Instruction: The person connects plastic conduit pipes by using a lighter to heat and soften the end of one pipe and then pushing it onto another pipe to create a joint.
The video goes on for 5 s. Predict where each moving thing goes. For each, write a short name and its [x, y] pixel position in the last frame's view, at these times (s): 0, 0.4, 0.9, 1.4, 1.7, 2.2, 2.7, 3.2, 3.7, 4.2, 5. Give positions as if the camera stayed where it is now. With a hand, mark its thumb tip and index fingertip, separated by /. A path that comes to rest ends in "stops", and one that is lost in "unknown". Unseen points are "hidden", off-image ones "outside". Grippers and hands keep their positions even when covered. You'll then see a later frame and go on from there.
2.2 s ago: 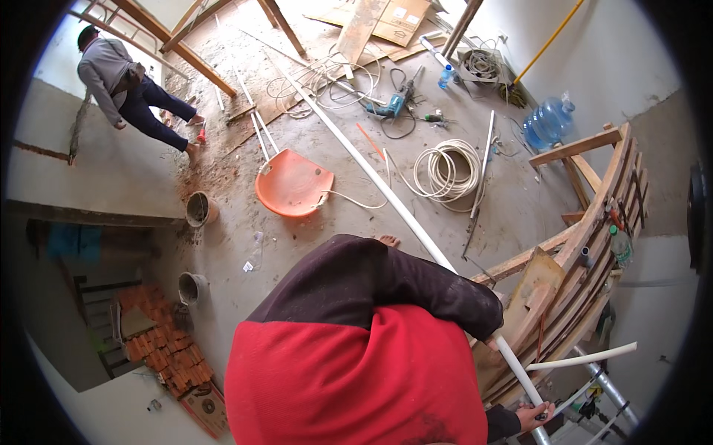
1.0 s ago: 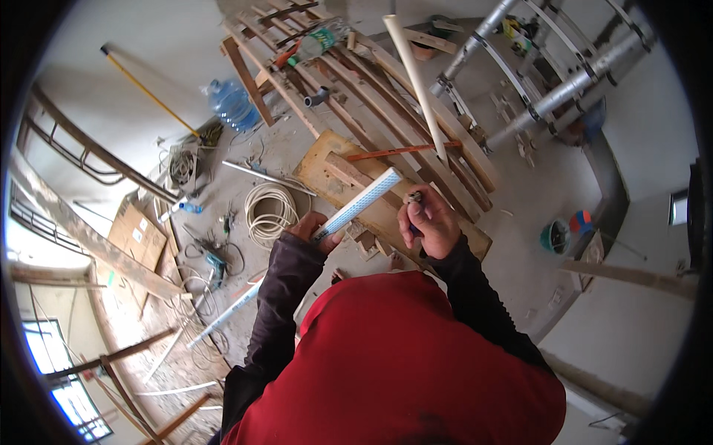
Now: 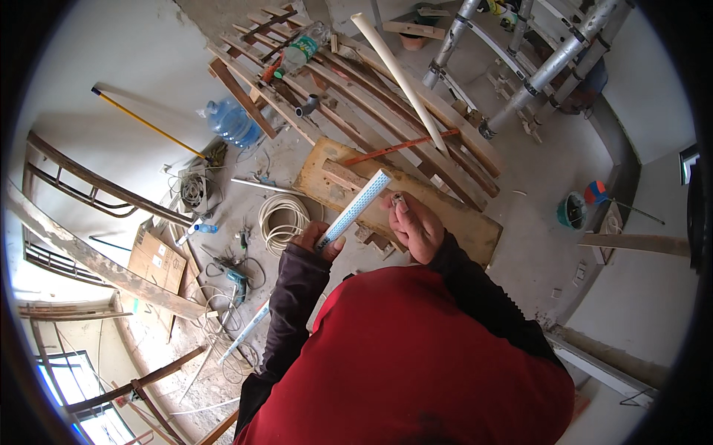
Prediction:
long white conduit pipe with blue print: [336, 228] [343, 228] [352, 227] [356, 222] [356, 222] [352, 229] stops
blue lighter: [399, 209] [399, 211] [402, 211] [414, 214] [407, 211] [401, 213] [400, 212] [398, 213] stops
left hand: [346, 242]/[329, 235] [346, 243]/[333, 240] [344, 238]/[338, 247] [341, 232]/[343, 245] [341, 229]/[344, 242] [355, 242]/[339, 235] stops
right hand: [404, 201]/[386, 209] [402, 205]/[388, 213] [407, 206]/[393, 215] [412, 195]/[408, 223] [411, 194]/[405, 223] [406, 197]/[400, 225] [404, 196]/[399, 225] [403, 194]/[398, 224] [404, 193]/[397, 221] [387, 216]/[392, 212] [399, 200]/[393, 224]

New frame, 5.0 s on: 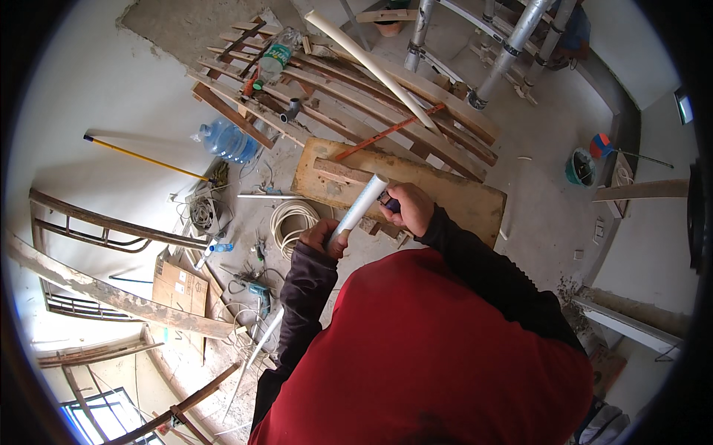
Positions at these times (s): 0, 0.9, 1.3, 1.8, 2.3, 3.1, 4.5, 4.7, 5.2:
right hand: [391, 185]/[390, 210] [391, 184]/[392, 210] [392, 180]/[390, 209] [392, 179]/[392, 206] [377, 219]/[381, 197] [386, 188]/[388, 213] [377, 208]/[380, 197] [386, 190]/[383, 206] [374, 222]/[379, 205]

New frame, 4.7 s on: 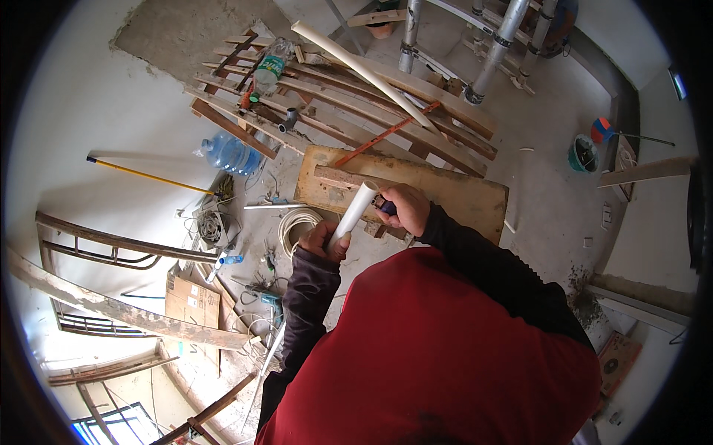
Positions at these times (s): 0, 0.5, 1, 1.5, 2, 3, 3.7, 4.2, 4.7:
right hand: [385, 192]/[385, 208] [376, 225]/[380, 208] [375, 217]/[380, 206] [376, 215]/[380, 209] [375, 229]/[375, 208] [373, 226]/[376, 206] [375, 219]/[376, 205] [372, 216]/[376, 206] [377, 201]/[384, 221]

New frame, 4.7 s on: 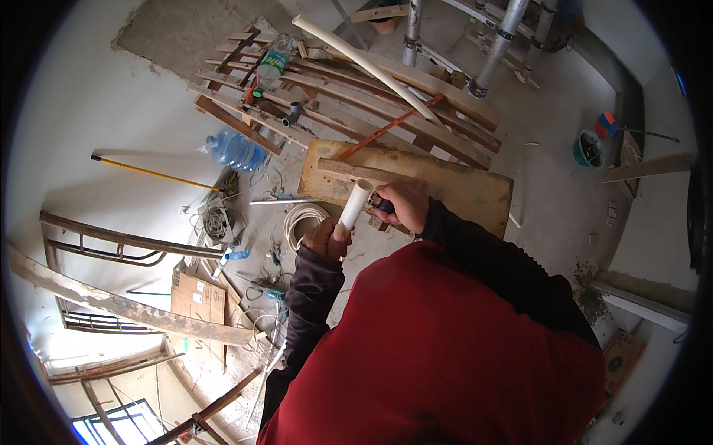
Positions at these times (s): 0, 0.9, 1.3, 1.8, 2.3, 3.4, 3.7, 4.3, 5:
right hand: [380, 192]/[387, 213] [376, 215]/[374, 196] [376, 206]/[381, 209] [375, 227]/[376, 202] [378, 214]/[378, 196] [375, 212]/[376, 208] [376, 222]/[375, 202] stops

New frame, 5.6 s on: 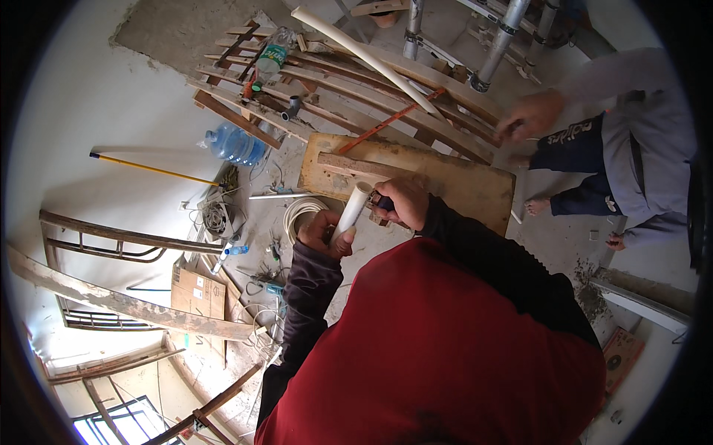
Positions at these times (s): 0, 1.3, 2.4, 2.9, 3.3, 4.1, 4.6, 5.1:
long white conduit pipe with blue print: [348, 218] [347, 222] [346, 224] [357, 225] [359, 221] [314, 270] [304, 257] [304, 264]
blue lighter: [383, 201] [379, 212] [380, 211] [400, 192] [419, 174] [362, 124] [344, 109] [337, 109]
left hand: [353, 230]/[343, 227] [339, 229]/[349, 232] [326, 225]/[350, 238] [345, 226]/[362, 238] [354, 226]/[359, 231] [373, 221]/[360, 216] [367, 206]/[355, 200] [366, 206]/[355, 199]
right hand: [378, 216]/[374, 193] [374, 194]/[375, 217] [375, 190]/[372, 214] [367, 213]/[369, 192] [408, 184]/[414, 172] [365, 129]/[360, 116] [343, 108]/[346, 100] [369, 49]/[372, 53]

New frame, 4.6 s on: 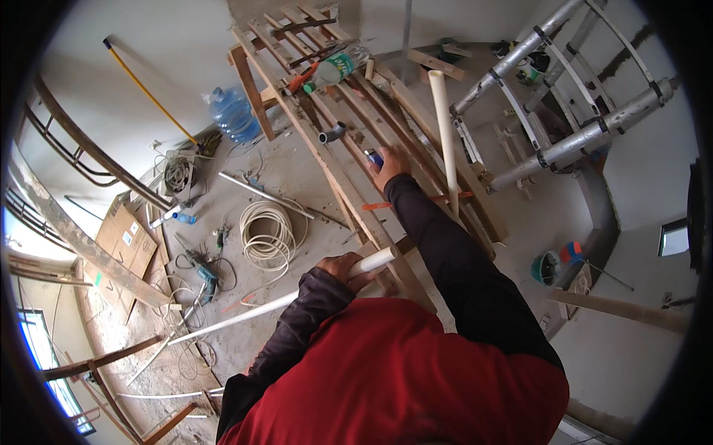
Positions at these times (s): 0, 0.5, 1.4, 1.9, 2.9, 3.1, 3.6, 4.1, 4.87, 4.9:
long white conduit pipe with blue print: [292, 298] [287, 303] [298, 314] [319, 313] [329, 301] [339, 300] [346, 301] stops
cream plastic conduit pipe: [448, 150] [448, 153] [484, 235] [487, 249] [479, 252] [480, 252] [492, 255] [497, 256] [500, 263] [501, 263]
left hand: [373, 277]/[361, 264] [369, 274]/[359, 260] [378, 284]/[361, 273] [394, 292]/[380, 284] [405, 272]/[379, 261] [425, 261]/[411, 256] [419, 264]/[427, 271] [432, 278]/[429, 277] [439, 281]/[437, 282] [439, 280]/[437, 282]
right hand: [375, 159]/[382, 153] [450, 140]/[444, 138] [456, 243]/[468, 240] [466, 260]/[477, 254] [464, 255]/[473, 258] [463, 258]/[472, 258] [478, 264]/[486, 263] [483, 266]/[490, 267] [488, 268]/[493, 275] [488, 268]/[493, 275]

